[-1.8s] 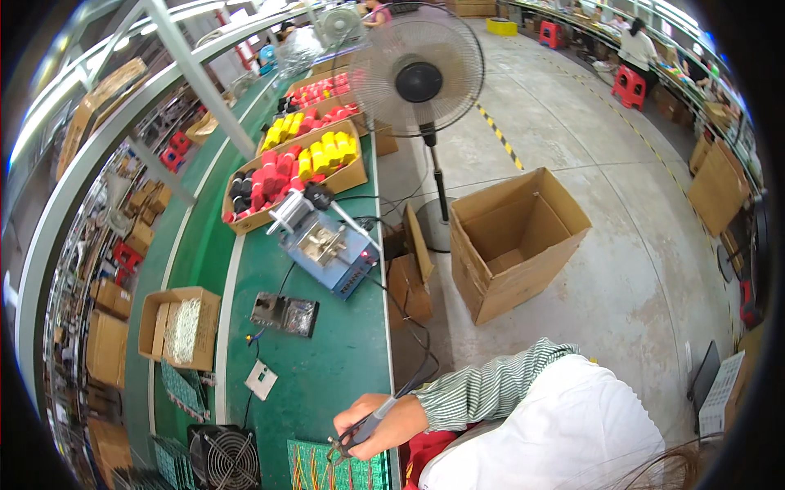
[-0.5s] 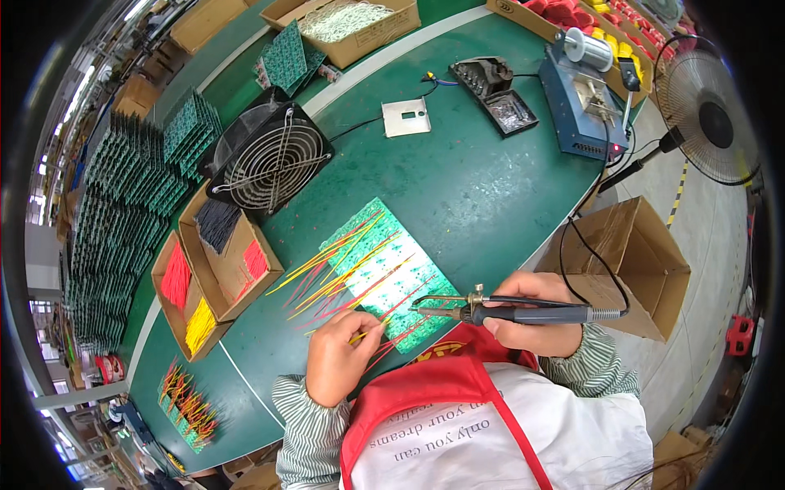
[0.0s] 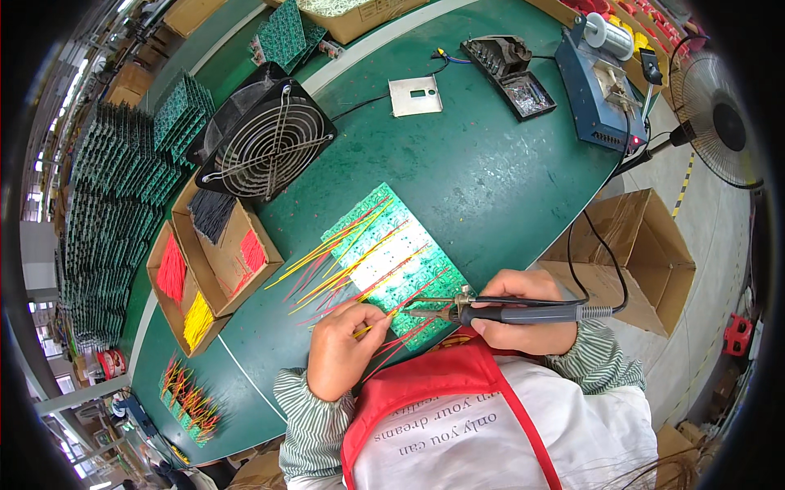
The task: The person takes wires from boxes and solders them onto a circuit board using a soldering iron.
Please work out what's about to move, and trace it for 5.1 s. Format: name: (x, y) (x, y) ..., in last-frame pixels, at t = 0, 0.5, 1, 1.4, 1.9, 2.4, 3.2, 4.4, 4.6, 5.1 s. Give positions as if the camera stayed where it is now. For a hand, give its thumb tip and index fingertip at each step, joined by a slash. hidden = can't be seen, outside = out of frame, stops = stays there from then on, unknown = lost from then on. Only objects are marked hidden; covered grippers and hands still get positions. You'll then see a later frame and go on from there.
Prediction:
grey soldering iron: (515, 315) (529, 312) (538, 304) (542, 302) (555, 295) (557, 295) (491, 277) (471, 293) (483, 289) (495, 295)
small bunch of yellow wires: (365, 328) (373, 321) (381, 318) (382, 317) (402, 306) (405, 306) hidden hidden hidden hidden
left hand: (386, 323)/(378, 321) (372, 321)/(367, 318) (401, 312)/(395, 308) (402, 312)/(395, 309) (418, 298)/(411, 295) (420, 296)/(414, 295) (205, 249)/(207, 244) (259, 209)/(257, 193) (279, 222)/(277, 201) (300, 269)/(293, 243)
right hand: (477, 326)/(486, 310) (492, 322)/(500, 304) (499, 313)/(508, 298) (502, 311)/(512, 296) (518, 299)/(527, 287) (519, 299)/(527, 288) (454, 282)/(451, 260) (445, 294)/(442, 263) (456, 290)/(453, 262) (469, 297)/(466, 268)

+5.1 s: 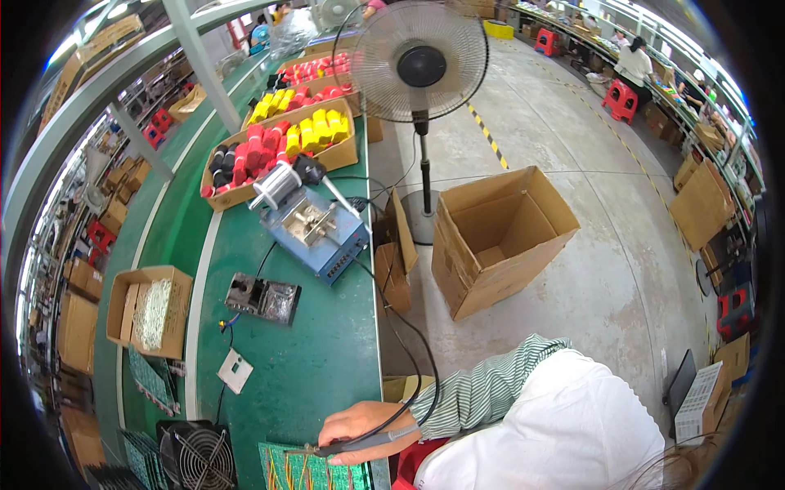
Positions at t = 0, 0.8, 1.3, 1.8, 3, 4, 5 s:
grey soldering iron: (362, 442) (389, 397) (382, 398) (386, 394) (399, 441) (399, 430) (399, 421)
small bunch of yellow wires: hidden (327, 472) (328, 467) (327, 467) outside outside outside
left hand: outside (335, 461)/(328, 463) (335, 454)/(330, 457) (334, 457)/(328, 459) outside outside (360, 485)/(354, 487)
right hand: (342, 460)/(331, 445) (371, 423)/(370, 409) (366, 424)/(365, 410) (369, 419)/(368, 405) (388, 465)/(385, 454) (388, 455)/(384, 444) (387, 446)/(383, 434)

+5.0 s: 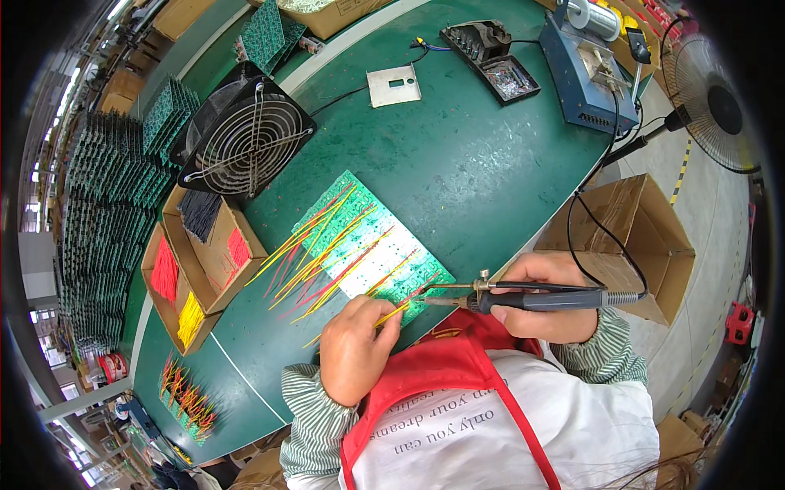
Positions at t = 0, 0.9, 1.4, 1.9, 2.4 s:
grey soldering iron: (537, 300) (548, 293) (564, 289) (571, 283) (563, 279)
small bunch of yellow wires: (380, 320) (398, 304) (312, 277) (409, 294) (410, 292)
left hand: (397, 316)/(389, 313) (414, 300)/(405, 297) (325, 291)/(320, 289) (427, 287)/(418, 284) (428, 288)/(418, 288)
right hand: (498, 311)/(506, 295) (509, 301)/(517, 287) (526, 299)/(532, 282) (534, 290)/(541, 276) (529, 290)/(535, 274)

